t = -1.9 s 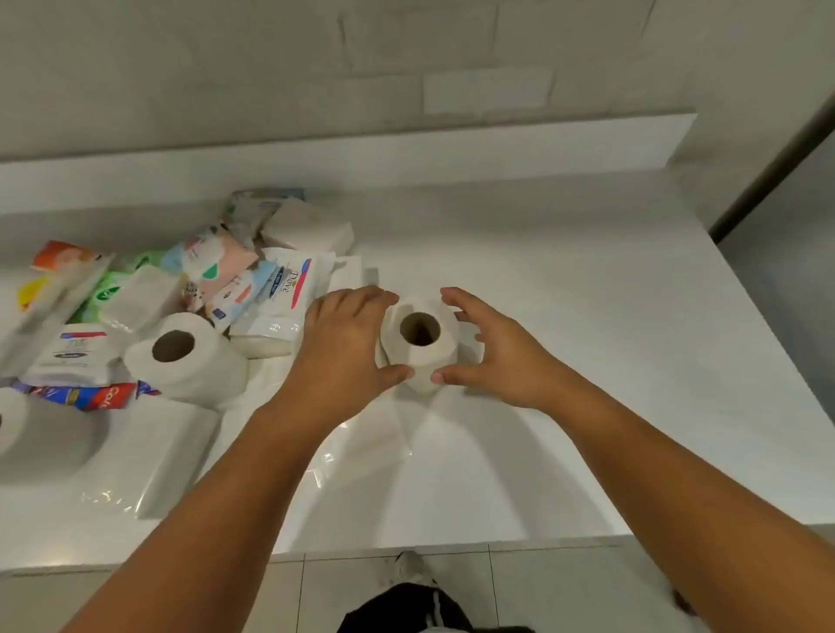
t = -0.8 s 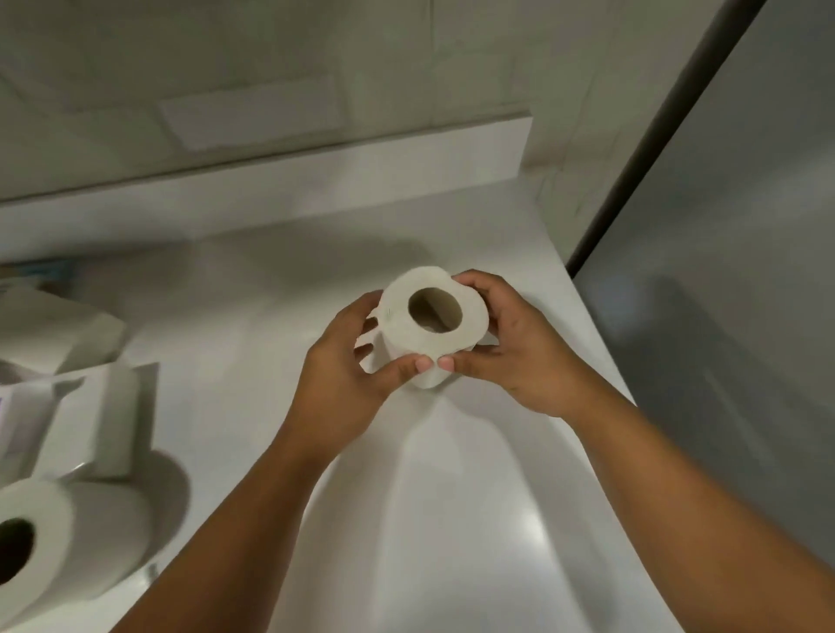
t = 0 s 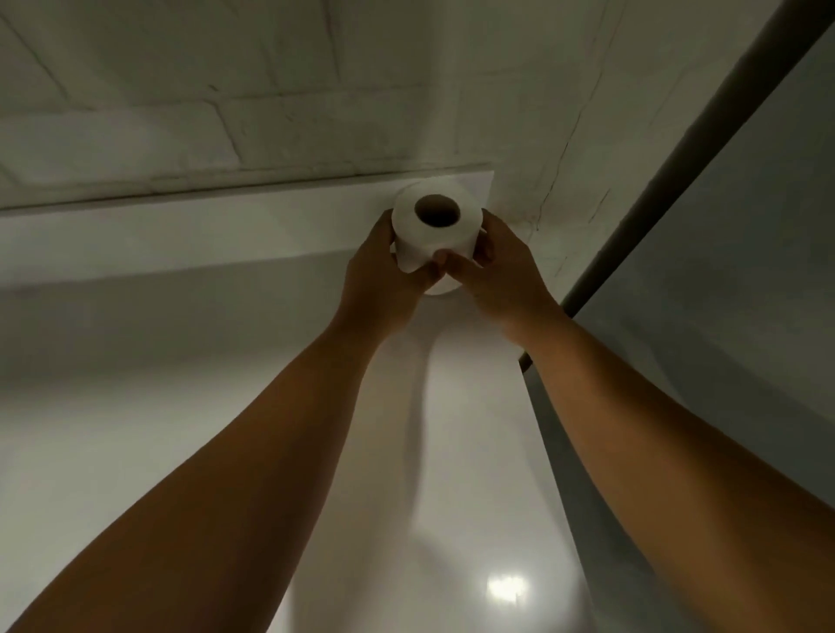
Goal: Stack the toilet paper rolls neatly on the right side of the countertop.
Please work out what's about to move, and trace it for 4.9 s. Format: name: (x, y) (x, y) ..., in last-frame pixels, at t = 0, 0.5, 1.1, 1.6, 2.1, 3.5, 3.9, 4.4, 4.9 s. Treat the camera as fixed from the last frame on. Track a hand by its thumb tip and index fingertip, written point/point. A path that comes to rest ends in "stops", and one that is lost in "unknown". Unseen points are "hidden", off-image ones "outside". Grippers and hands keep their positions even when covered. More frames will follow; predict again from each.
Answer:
white toilet paper roll: (437, 231) (436, 237) (434, 249) stops
white toilet paper roll: outside outside outside outside outside (265, 448) (410, 284) (435, 166) (440, 176)
left hand: (455, 258)/(417, 206) (453, 271)/(403, 218) (334, 385)/(306, 312) outside outside outside/(100, 482) (404, 374)/(364, 253) (446, 208)/(406, 110) (448, 215)/(406, 123)
right hand: (435, 251)/(452, 209) (437, 263)/(467, 219) (388, 385)/(406, 328) outside outside outside/(246, 473) (417, 352)/(456, 264) (454, 186)/(473, 144) (460, 197)/(477, 148)

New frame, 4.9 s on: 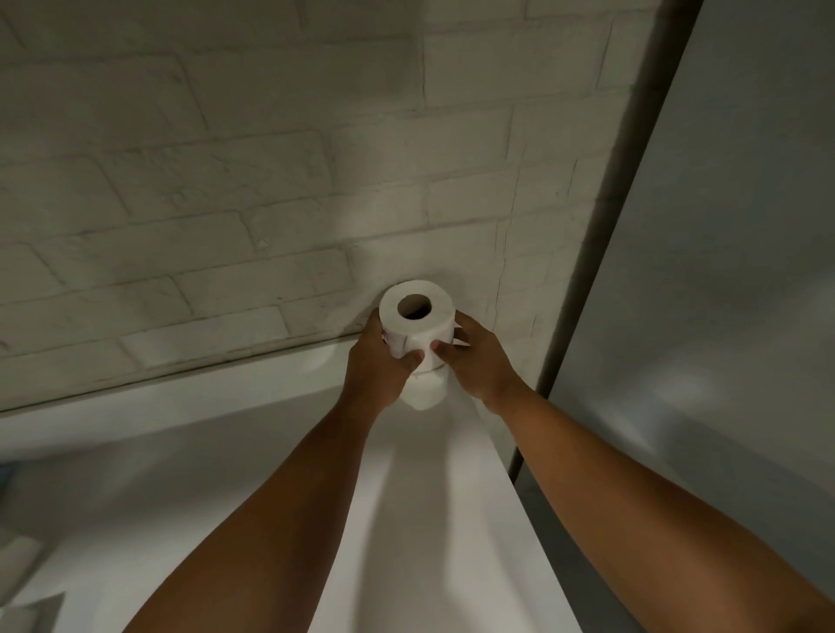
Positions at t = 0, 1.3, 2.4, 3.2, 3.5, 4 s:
white toilet paper roll: (417, 324) (436, 314) stops
left hand: (426, 354)/(393, 304) (202, 526)/(181, 465) outside outside outside outside
right hand: (431, 343)/(437, 312) (268, 508)/(263, 440) outside outside outside outside

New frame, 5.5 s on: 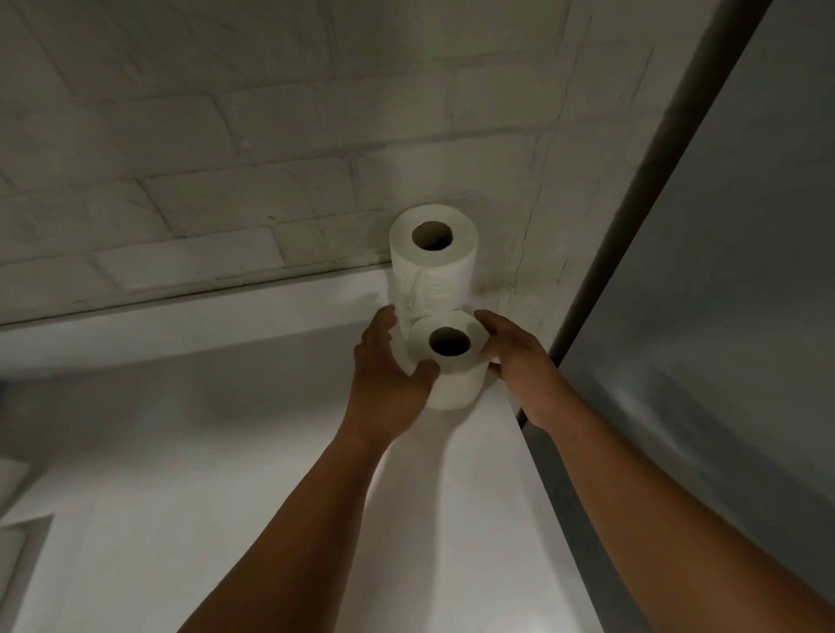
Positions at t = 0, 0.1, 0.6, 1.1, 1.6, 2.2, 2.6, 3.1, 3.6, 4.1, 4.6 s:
white toilet paper roll: hidden hidden hidden hidden hidden hidden outside hidden outside (192, 610) (424, 354)
left hand: (434, 363)/(397, 307) (413, 327)/(384, 282) (414, 305)/(408, 256) (395, 304)/(364, 257) (85, 524)/(63, 450) outside outside outside outside outside/(149, 552) (423, 406)/(394, 323)
right hand: (476, 345)/(460, 314) (476, 318)/(460, 296) (474, 280)/(447, 286) (466, 304)/(477, 274) (177, 491)/(181, 434) outside outside outside outside outside/(239, 530) (428, 409)/(460, 332)

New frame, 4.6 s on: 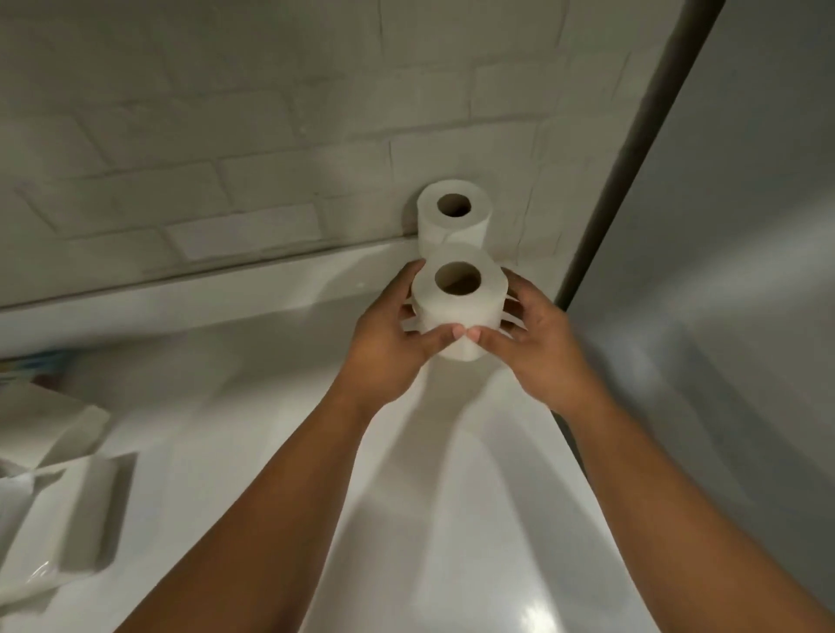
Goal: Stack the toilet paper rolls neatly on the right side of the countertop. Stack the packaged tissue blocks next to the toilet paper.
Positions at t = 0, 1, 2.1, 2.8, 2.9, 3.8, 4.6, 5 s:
white toilet paper roll: (459, 292) (473, 266) (484, 268) stops
white wrapped tissue block: (59, 525) (59, 525) (59, 525) (59, 525) (59, 525) (102, 501) (142, 523) (254, 480)
left hand: (465, 324)/(439, 263) (488, 305)/(444, 252) (210, 412)/(202, 387) outside outside outside/(2, 608) (85, 589)/(65, 516) (217, 524)/(209, 479)
right hand: (468, 329)/(488, 272) (476, 287)/(490, 251) (257, 405)/(252, 372) outside outside (116, 510)/(145, 485) (134, 591)/(168, 501) (265, 531)/(289, 438)

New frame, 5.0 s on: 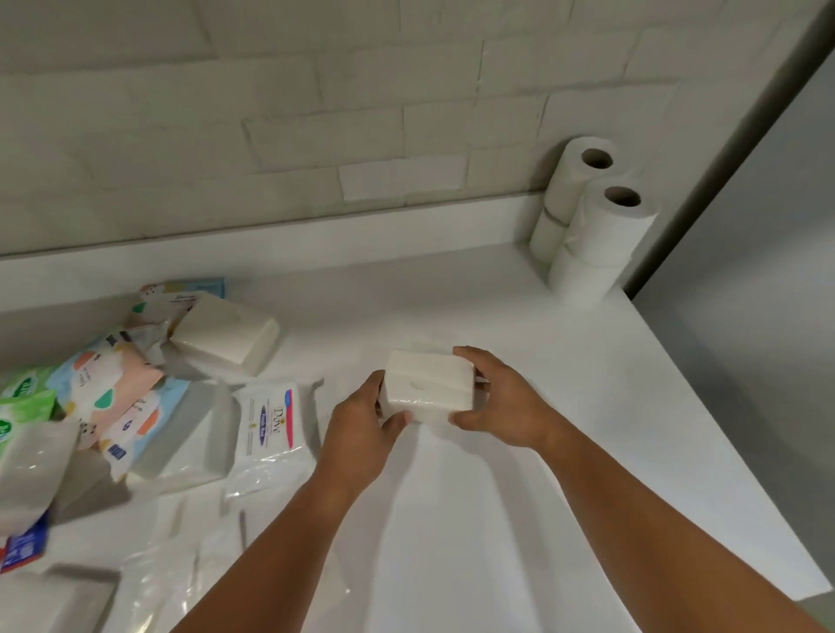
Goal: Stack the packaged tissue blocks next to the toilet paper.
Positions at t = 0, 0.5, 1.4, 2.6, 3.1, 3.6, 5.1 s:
white wrapped tissue block: (428, 385) (486, 297) (487, 249) stops
white wrapped tissue block: (226, 335) (226, 335) (226, 335) (226, 335) (235, 327) (281, 294) (504, 282)
left hand: (409, 414)/(398, 379) (474, 316)/(469, 300) (480, 270)/(473, 258) (226, 305)/(211, 285) (205, 322)/(195, 302) (240, 291)/(235, 284) (483, 289)/(472, 284)
right hand: (450, 421)/(456, 353) (517, 311)/(520, 284) (521, 271)/(511, 244) (264, 343)/(282, 306) (239, 350)/(263, 350) (312, 308)/(312, 292) (532, 289)/(533, 279)

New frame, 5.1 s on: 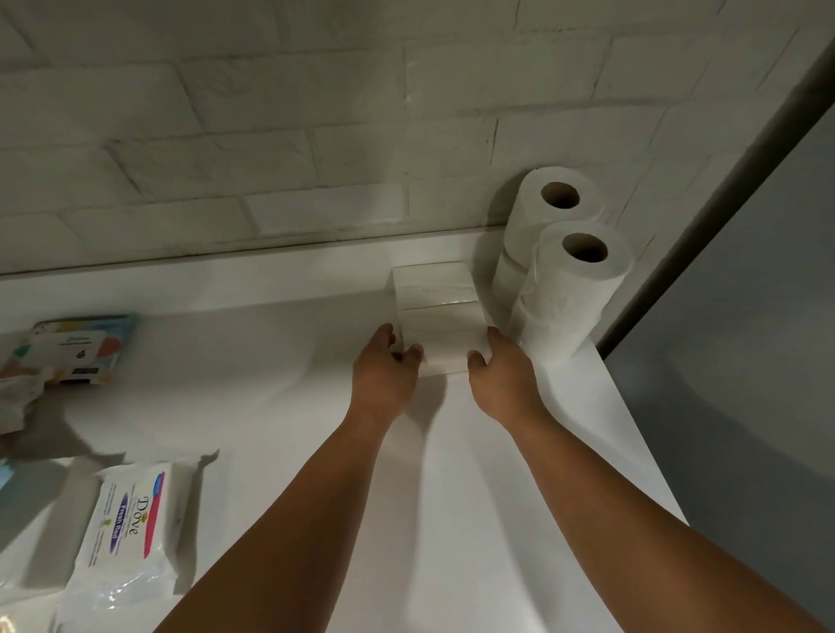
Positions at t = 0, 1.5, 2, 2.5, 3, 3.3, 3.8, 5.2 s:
white wrapped tissue block: (444, 338) (414, 355) stops
white wrapped tissue block: (42, 525) hidden (11, 560) outside (48, 555) (174, 501) (373, 339) (409, 269)
left hand: (416, 347)/(407, 338) outside outside outside outside (99, 534)/(102, 467) (337, 344)/(326, 340) (354, 259)/(341, 245)
right hand: (475, 350)/(481, 335) outside/(4, 506) outside outside (2, 613)/(86, 526) (174, 508)/(190, 478) (406, 338)/(415, 318) (399, 271)/(421, 244)

